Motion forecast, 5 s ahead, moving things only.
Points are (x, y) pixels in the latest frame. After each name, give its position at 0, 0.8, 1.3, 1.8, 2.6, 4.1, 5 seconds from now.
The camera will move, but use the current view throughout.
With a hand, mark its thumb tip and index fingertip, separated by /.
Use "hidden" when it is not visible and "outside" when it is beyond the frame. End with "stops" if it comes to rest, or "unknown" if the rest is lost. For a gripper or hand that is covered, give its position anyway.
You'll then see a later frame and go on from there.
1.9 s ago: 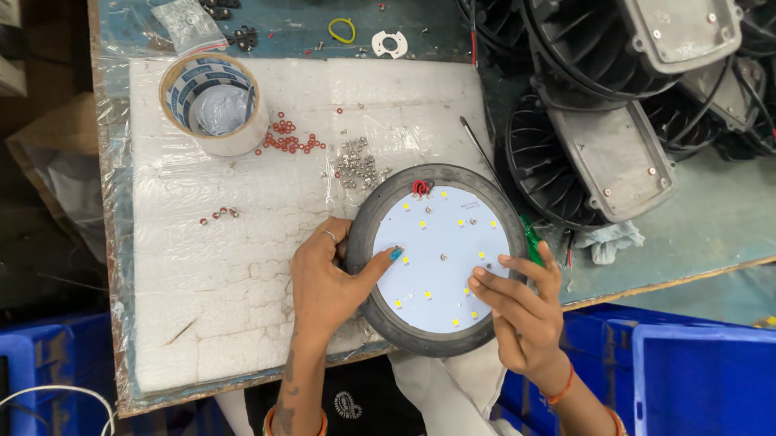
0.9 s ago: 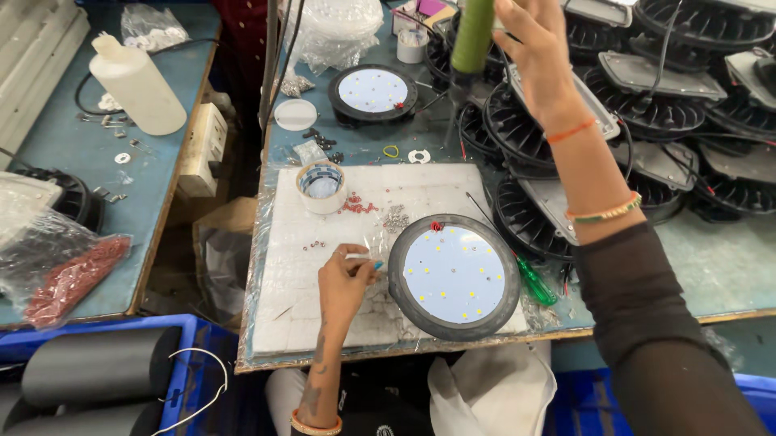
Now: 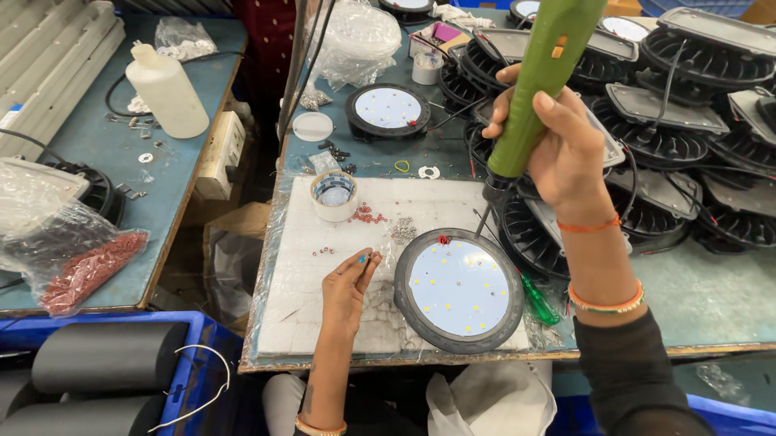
green electric screwdriver: (542, 75) (520, 50) (485, 56) stops
small silver screw: hidden hidden hidden (377, 243) (415, 340) (443, 345) hidden
left hand: (361, 260)/(369, 252) (358, 260)/(359, 251) (331, 260)/(329, 255) (326, 259)/(325, 251) (409, 333)/(414, 326) (434, 349)/(438, 346) (433, 339)/(434, 334)
right hand: (546, 94)/(507, 79) (514, 82)/(510, 45) (380, 232)/(378, 231) (382, 248)/(382, 245) (419, 345)/(420, 339) (449, 349)/(451, 343) (465, 336)/(466, 327)

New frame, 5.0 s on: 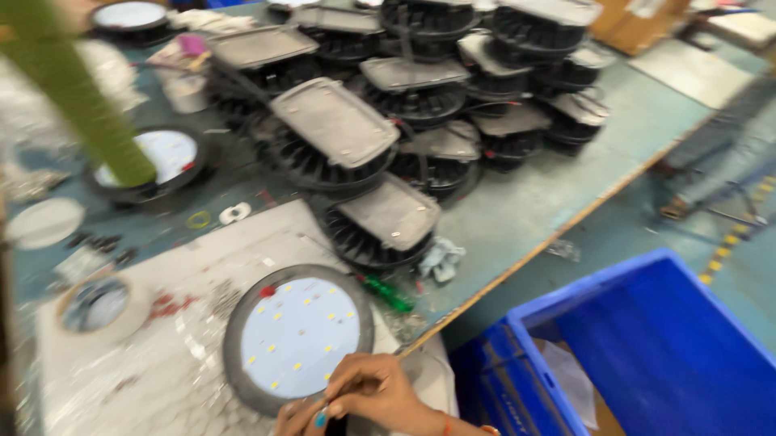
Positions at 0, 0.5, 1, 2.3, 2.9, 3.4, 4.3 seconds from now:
green electric screwdriver: (70, 97) (70, 97) (70, 97) (70, 97) (70, 97) (137, 164) (166, 287)
small silver screw: hidden hidden hidden outside outside (279, 406) (300, 409)

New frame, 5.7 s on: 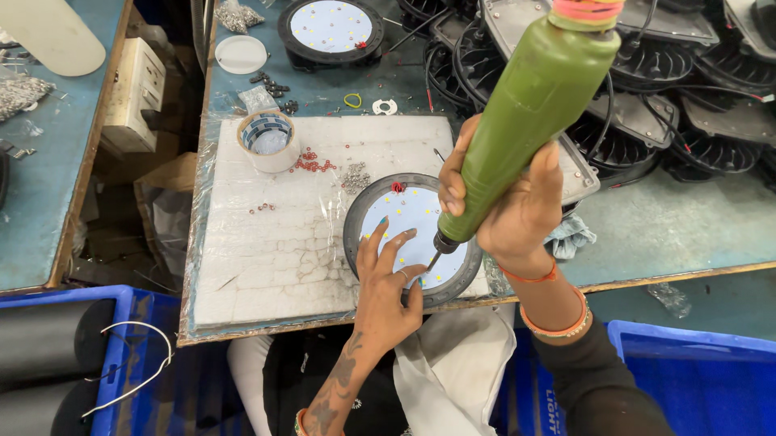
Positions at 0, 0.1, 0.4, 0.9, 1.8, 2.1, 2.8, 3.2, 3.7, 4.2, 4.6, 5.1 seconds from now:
green electric screwdriver: (524, 119) (524, 119) (523, 120) (527, 132) (550, 154) (544, 153) (549, 181) (539, 180) (591, 129) (558, 86) (592, 60) (587, 88)
small silver screw: (427, 271) (427, 272) (426, 271) (424, 271) (418, 279) (418, 276) (413, 278) (425, 277) (428, 270) (417, 272) (416, 328) (424, 296)
left hand: (414, 286)/(426, 274) (415, 286)/(426, 274) (413, 286)/(426, 271) (414, 285)/(424, 270) (425, 286)/(425, 268) (425, 287)/(422, 264) (427, 286)/(423, 266) (425, 283)/(426, 273) (408, 263)/(411, 259) (393, 261)/(399, 248) (405, 270)/(427, 266) (367, 270)/(370, 255)
right hand: (571, 145)/(470, 157) (569, 148)/(469, 156) (564, 151)/(467, 156) (569, 160)/(472, 159) (596, 180)/(489, 180) (587, 181)/(482, 181) (588, 212)/(477, 202) (584, 203)/(477, 196) (654, 162)/(521, 174) (611, 129)/(491, 154) (676, 70)/(521, 156) (673, 119)/(516, 162)

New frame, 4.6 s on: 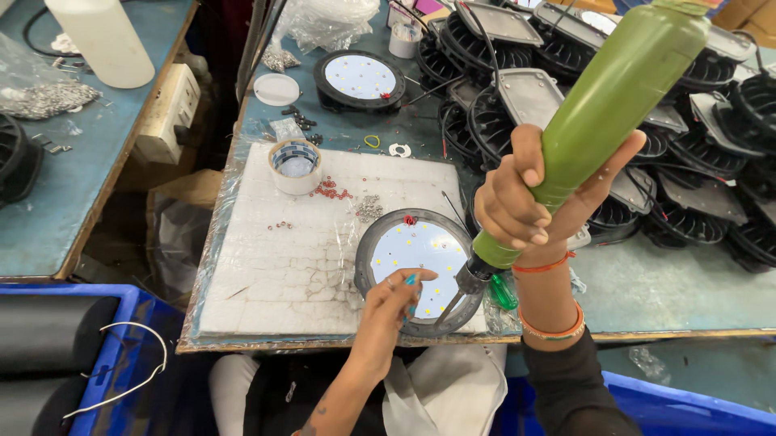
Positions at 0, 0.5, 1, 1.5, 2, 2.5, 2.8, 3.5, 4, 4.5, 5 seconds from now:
green electric screwdriver: (597, 121) (588, 143) (572, 190) (547, 202) (529, 210) (558, 229) (567, 243) (535, 218) (533, 200) (563, 208) (549, 226)
small silver screw: (438, 323) (441, 302) (432, 289) (428, 292) (422, 288) (422, 295) (422, 295) (416, 287) (417, 290) (426, 284) (426, 284)
left hand: (414, 285)/(434, 284) (376, 283)/(379, 270) (380, 278)/(352, 268) (399, 295)/(351, 267) (396, 293)/(354, 266) (390, 281)/(352, 263) (385, 272)/(349, 261) (384, 266)/(349, 259) (385, 271)/(349, 261) (389, 275)/(354, 259) (392, 278)/(359, 262)
right hand: (654, 136)/(542, 183) (651, 171)/(529, 193) (637, 212)/(523, 207) (603, 200)/(529, 209) (565, 209)/(517, 202) (624, 235)/(535, 222) (607, 247)/(547, 242) (572, 225)/(498, 225) (597, 209)/(490, 216) (637, 223)/(546, 215) (590, 228)/(537, 217)

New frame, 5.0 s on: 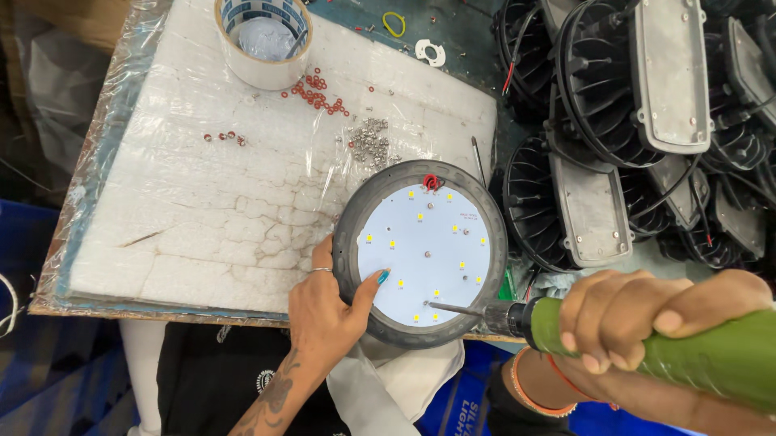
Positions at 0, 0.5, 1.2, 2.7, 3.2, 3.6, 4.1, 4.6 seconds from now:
green electric screwdriver: (691, 351) (708, 374) (715, 435) (748, 314) (696, 317) (686, 329) (707, 303) (751, 230)
left hand: (378, 278)/(334, 236) (382, 275)/(335, 233) (379, 274)/(334, 232) (313, 249)/(311, 229) (318, 234)/(319, 214) (322, 232)/(320, 216) (326, 231)/(322, 210) (343, 234)/(328, 224)
right hand: outside/(676, 327) outside/(665, 339) outside/(631, 373) outside/(741, 311) outside/(709, 285) outside/(679, 302) outside/(683, 288) outside/(697, 232)

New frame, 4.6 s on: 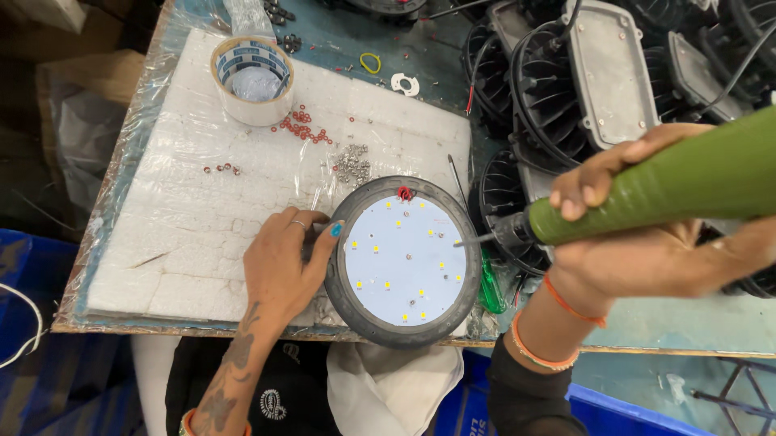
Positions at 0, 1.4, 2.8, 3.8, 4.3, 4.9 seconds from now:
green electric screwdriver: (673, 182) (702, 128) (722, 115) (697, 90) (669, 77) (655, 82)
left hand: (337, 229)/(324, 223) (356, 232)/(328, 226) stops
right hand: outside/(634, 191) outside/(595, 168) outside/(603, 143) outside/(577, 117) (735, 146)/(551, 108) (731, 135)/(555, 102)

